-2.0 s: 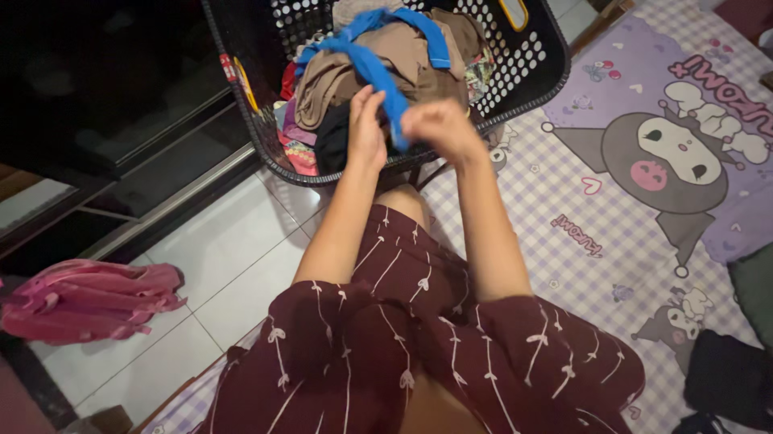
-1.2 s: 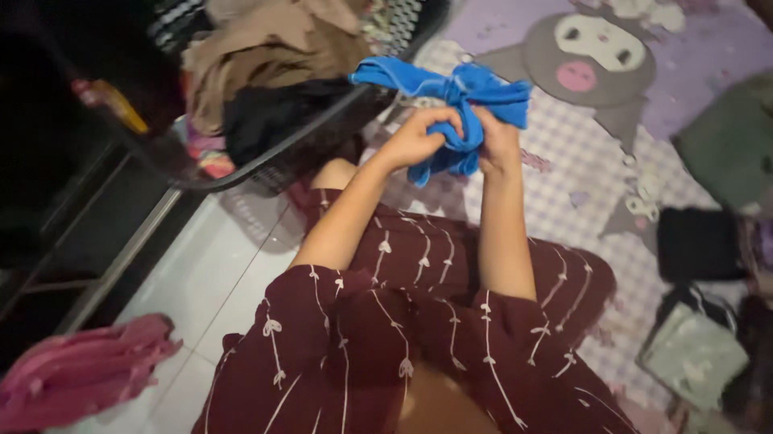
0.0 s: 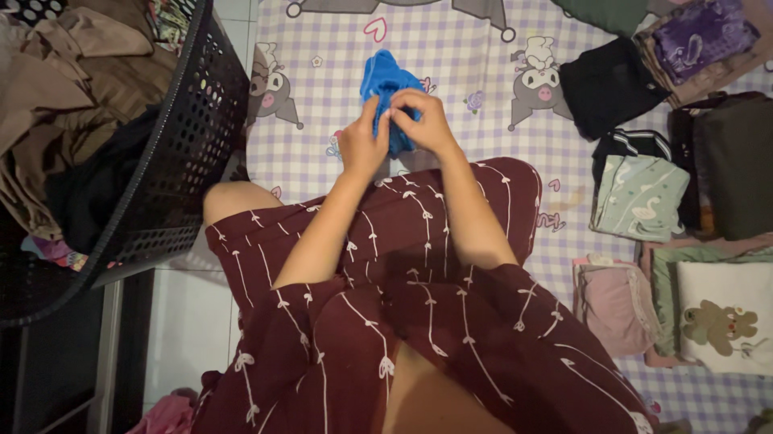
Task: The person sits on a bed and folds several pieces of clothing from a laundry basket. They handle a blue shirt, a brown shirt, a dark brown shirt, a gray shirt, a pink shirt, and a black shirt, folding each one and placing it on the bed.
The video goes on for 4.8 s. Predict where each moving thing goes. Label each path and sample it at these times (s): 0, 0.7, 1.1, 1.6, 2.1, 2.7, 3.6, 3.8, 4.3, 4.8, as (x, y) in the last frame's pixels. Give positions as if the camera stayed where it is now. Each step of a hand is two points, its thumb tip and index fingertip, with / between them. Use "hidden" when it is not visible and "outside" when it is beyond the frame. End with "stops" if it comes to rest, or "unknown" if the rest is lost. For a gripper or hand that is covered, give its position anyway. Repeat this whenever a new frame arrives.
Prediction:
small blue pants: (389, 87) (423, 123) (437, 127) (442, 124) (385, 120) (387, 124) (436, 122) (413, 121) (376, 118) (392, 142)
left hand: (387, 115)/(380, 98) (420, 144)/(416, 124) (446, 193)/(442, 196) (404, 169)/(403, 147) (336, 88)/(329, 79) (342, 60)/(346, 74) (449, 192)/(453, 186) (396, 102)/(399, 108) (276, 71)/(283, 75) (380, 129)/(375, 122)
right hand: (395, 114)/(394, 110) (396, 82)/(391, 78) (394, 94)/(387, 89) (403, 98)/(394, 95) (400, 99)/(391, 96) (411, 88)/(409, 85) (395, 96)/(389, 76) (379, 107)/(372, 89) (457, 85)/(463, 72) (414, 128)/(411, 117)

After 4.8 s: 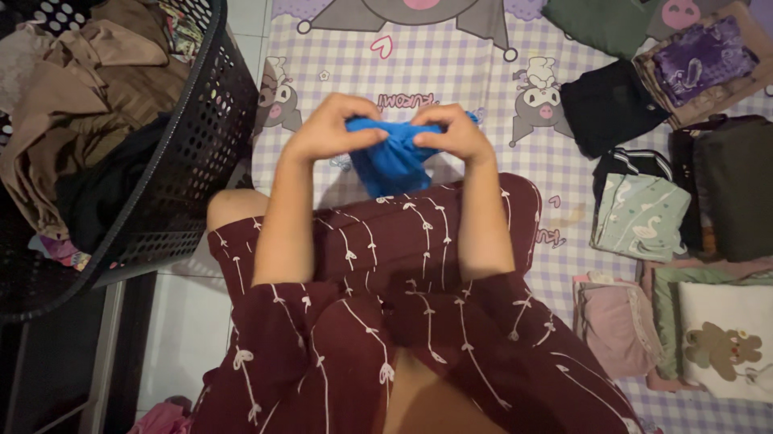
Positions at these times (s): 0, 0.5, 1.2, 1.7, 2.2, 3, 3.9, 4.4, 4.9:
small blue pants: (393, 154) (400, 130) (399, 153) (379, 124) (394, 96) (393, 98) (380, 117) (377, 108) (371, 100)
left hand: (382, 141)/(377, 134) (367, 110)/(354, 99) (401, 132)/(400, 109) (359, 59)/(353, 55) (313, 46)/(309, 40) (347, 77)/(321, 55) (522, 92)/(522, 74) (407, 140)/(408, 140) (405, 156)/(387, 111)
right hand: (415, 142)/(413, 132) (446, 95)/(459, 88) (407, 117)/(407, 93) (429, 144)/(431, 130) (539, 91)/(545, 81) (502, 74)/(515, 80) (521, 121)/(540, 120) (426, 180)/(427, 160) (431, 108)/(442, 109)

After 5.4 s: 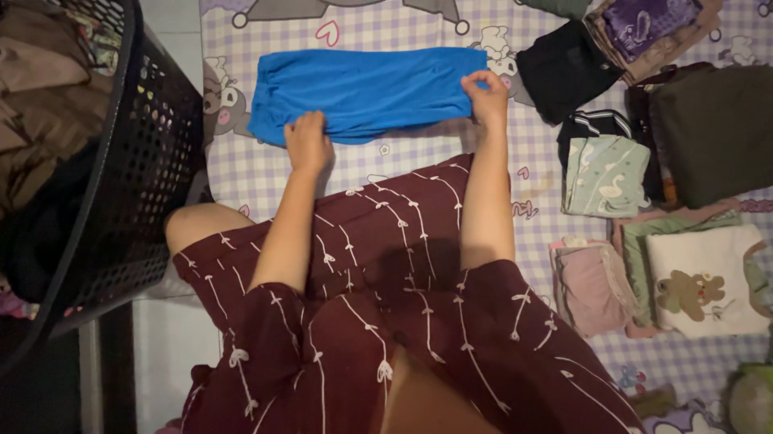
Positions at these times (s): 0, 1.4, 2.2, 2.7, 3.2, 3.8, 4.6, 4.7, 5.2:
small blue pants: (362, 92) (391, 82) (378, 93) (383, 97) (388, 95) (377, 86) (335, 91) (329, 98) (312, 95)
left hand: (324, 139)/(324, 123) (378, 61)/(374, 59) (346, 89)/(337, 67) (287, 119)/(280, 102) (322, 77)/(316, 59) (343, 86)/(323, 53) (263, 65)/(265, 51) (251, 74)/(228, 64) (272, 84)/(267, 82)
right hand: (462, 78)/(469, 78) (509, 53)/(513, 65) (451, 48)/(459, 39) (317, 103)/(318, 94) (330, 74)/(330, 55) (475, 69)/(510, 58) (276, 85)/(281, 56) (265, 95)/(276, 69) (348, 96)/(355, 93)

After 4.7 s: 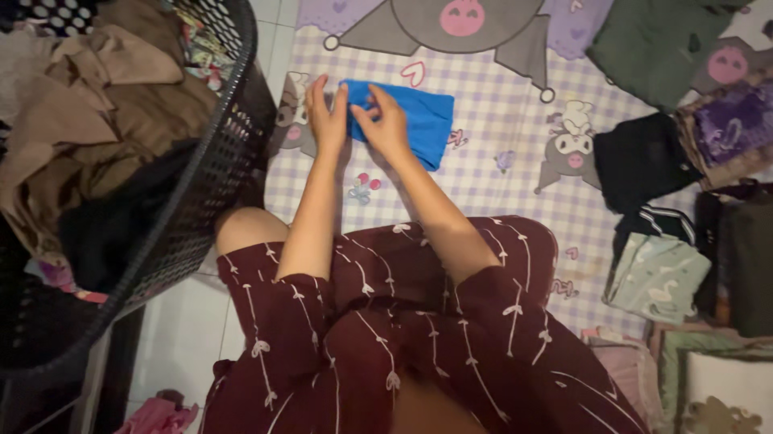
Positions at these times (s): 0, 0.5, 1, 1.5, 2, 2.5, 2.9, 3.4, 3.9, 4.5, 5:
small blue pants: (413, 123) (391, 113) (559, 150) (652, 219) (738, 170) (761, 149) (753, 150) (716, 157) (738, 151) (625, 193) (625, 193)
folded black garment: (644, 162) (644, 162) (644, 162) (644, 162) (644, 162) (644, 162) (654, 175) (667, 127) (597, 206) stops
left hand: (348, 88)/(328, 74) (357, 97)/(350, 93) (518, 109)/(512, 94) (649, 195)/(685, 181) (645, 207)/(664, 191) (679, 140)/(680, 129) (680, 134)/(667, 108) (637, 157)/(631, 146) (664, 178)/(692, 150) (542, 139)/(548, 110) (170, 216)/(151, 198)
right hand: (356, 110)/(370, 87) (426, 122)/(431, 119) (599, 186)/(613, 161) (651, 220)/(718, 191) outside (764, 170)/outside (742, 168)/outside (704, 173)/outside (679, 162)/(714, 148) (539, 127)/(544, 117) (170, 222)/(174, 212)

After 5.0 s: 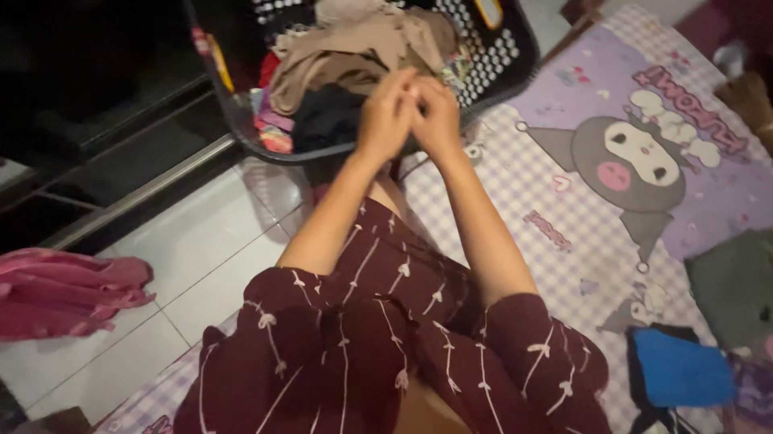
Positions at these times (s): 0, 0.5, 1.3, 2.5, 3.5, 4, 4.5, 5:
light tan garment: (344, 51) (326, 56) (344, 83) (496, 200) (510, 203) (562, 224) (555, 239) (547, 258)
left hand: (409, 93)/(410, 73) (333, 90)/(336, 76) (337, 71)/(347, 65) (490, 245)/(492, 237) (484, 222)/(489, 214) (549, 188)/(537, 192) (557, 195)/(539, 200) (559, 261)/(552, 254)
right hand: (404, 97)/(410, 93) (366, 61)/(368, 60) (451, 167)/(441, 175) (526, 210)/(535, 211) (534, 223)/(540, 227) (628, 244)/(638, 238) (526, 222)/(527, 213) (541, 229)/(545, 222)

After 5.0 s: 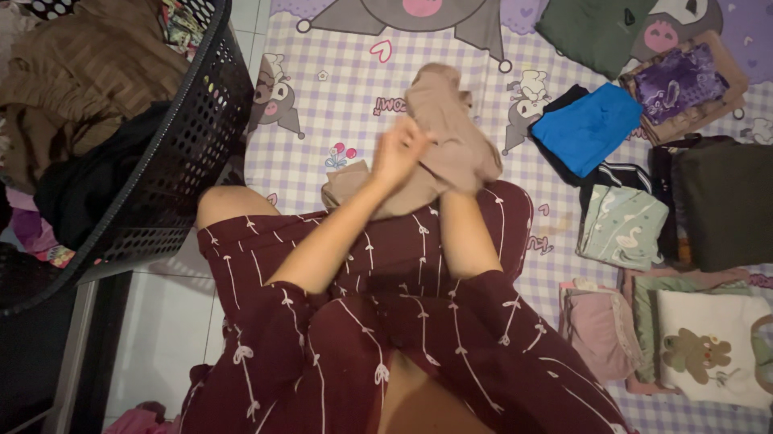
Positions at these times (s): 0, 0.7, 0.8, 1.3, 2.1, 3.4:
light tan garment: (437, 145) (403, 145) (390, 137) (402, 77) (394, 126) (385, 127)
left hand: (439, 146)/(431, 142) (368, 104)/(367, 97) (326, 90)/(322, 85) (233, 10)/(225, 7) (317, 124)/(296, 110) (314, 73)/(312, 72)
right hand: (421, 118)/(420, 108) (392, 137)/(386, 126) (397, 136)/(390, 127) outside (509, 126)/(518, 129) (421, 153)/(428, 138)

